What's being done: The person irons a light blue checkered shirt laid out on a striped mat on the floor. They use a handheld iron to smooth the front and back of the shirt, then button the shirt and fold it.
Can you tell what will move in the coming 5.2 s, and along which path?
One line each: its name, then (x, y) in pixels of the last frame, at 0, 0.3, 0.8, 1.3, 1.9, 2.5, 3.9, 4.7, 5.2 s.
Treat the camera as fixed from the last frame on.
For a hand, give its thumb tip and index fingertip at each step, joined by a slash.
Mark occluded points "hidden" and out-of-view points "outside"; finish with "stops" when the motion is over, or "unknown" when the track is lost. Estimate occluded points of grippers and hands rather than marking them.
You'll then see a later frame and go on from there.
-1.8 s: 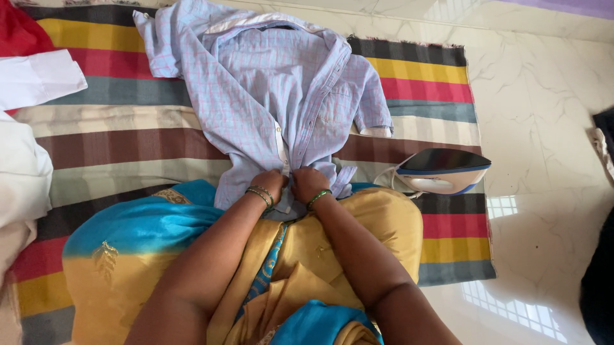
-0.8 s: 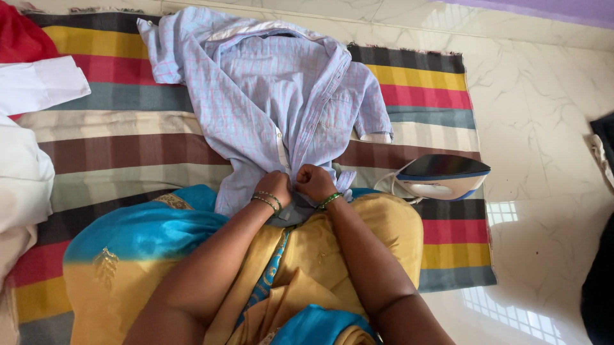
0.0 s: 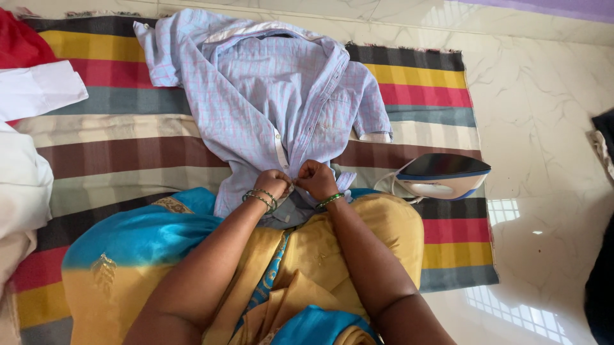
left hand: (285, 184)/(289, 183) (286, 179)/(289, 178) (291, 175)/(292, 176) (289, 176)/(290, 176) (293, 179)/(290, 182) (290, 183)/(285, 185) (279, 171)/(281, 167) (278, 168)/(281, 167) (285, 160)/(288, 159)
right hand: (296, 183)/(303, 178) (297, 177)/(305, 174) (298, 175)/(304, 171) (297, 177)/(300, 172) (296, 183)/(297, 171) (296, 184)/(297, 178) (304, 165)/(306, 163) (304, 161)/(307, 158) (297, 159)/(299, 155)

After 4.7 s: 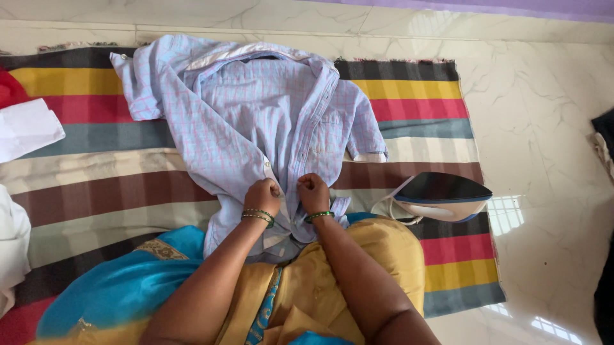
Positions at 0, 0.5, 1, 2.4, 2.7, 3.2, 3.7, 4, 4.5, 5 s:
light blue checkered shirt: (266, 143) (268, 145) (267, 144) (267, 146) (268, 148) (270, 152) (266, 155) (272, 159) (278, 162) (278, 161)
left hand: (273, 194)/(276, 193) (279, 186)/(282, 185) (284, 187)/(285, 184) (284, 189)/(281, 181) (284, 195)/(283, 184) (240, 164)/(225, 157) (216, 163)/(210, 166) (215, 167)/(216, 159) (216, 163)/(203, 159) (244, 176)/(244, 160)
right hand: (299, 184)/(301, 181) (291, 186)/(293, 182) (289, 187)/(290, 181) (292, 190)/(291, 184) (291, 192)/(289, 189) (308, 176)/(315, 171) (317, 183)/(328, 168) (350, 170)/(352, 159) (355, 173)/(361, 170) (310, 195)/(313, 182)

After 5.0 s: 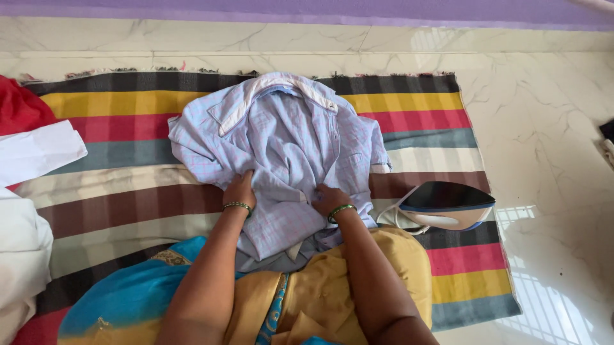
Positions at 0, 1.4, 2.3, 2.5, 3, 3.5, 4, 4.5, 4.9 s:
light blue checkered shirt: (283, 170) (281, 167) (276, 173) (275, 176) (277, 175) (281, 176) (279, 178) stops
left hand: (250, 185)/(249, 170) (286, 193)/(290, 191) (271, 176)/(270, 175) (273, 186)/(271, 185) (288, 208)/(287, 207) (295, 215)/(295, 214) (288, 214)/(289, 212) (290, 219)/(291, 215) (289, 220)/(289, 217)
right hand: (315, 202)/(318, 189) (321, 177)/(321, 174) (328, 177)/(329, 166) (333, 179)/(333, 173) (320, 203)/(326, 184) (302, 214)/(303, 211) (298, 220)/(297, 216) stops

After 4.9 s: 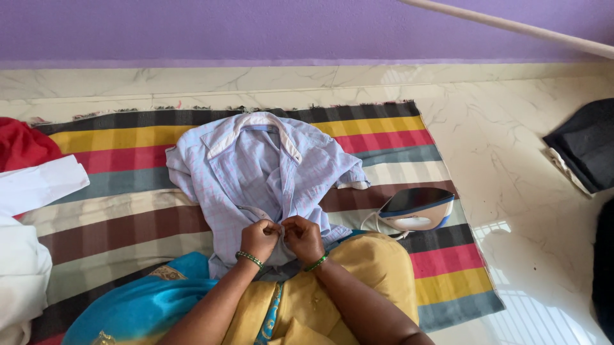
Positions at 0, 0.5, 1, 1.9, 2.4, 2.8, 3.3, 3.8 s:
left hand: (277, 231)/(278, 228) (281, 232)/(272, 227) (273, 231)/(269, 223) (277, 231)/(276, 225) (277, 232)/(276, 226) (275, 231)/(273, 224) (201, 181)/(174, 180) (190, 183)/(189, 186)
right hand: (287, 232)/(282, 224) (282, 236)/(278, 226) (284, 231)/(281, 223) (285, 227)/(283, 224) (284, 228)/(283, 225) (282, 226)/(281, 224) (338, 168)/(352, 168) (335, 163)/(335, 165)

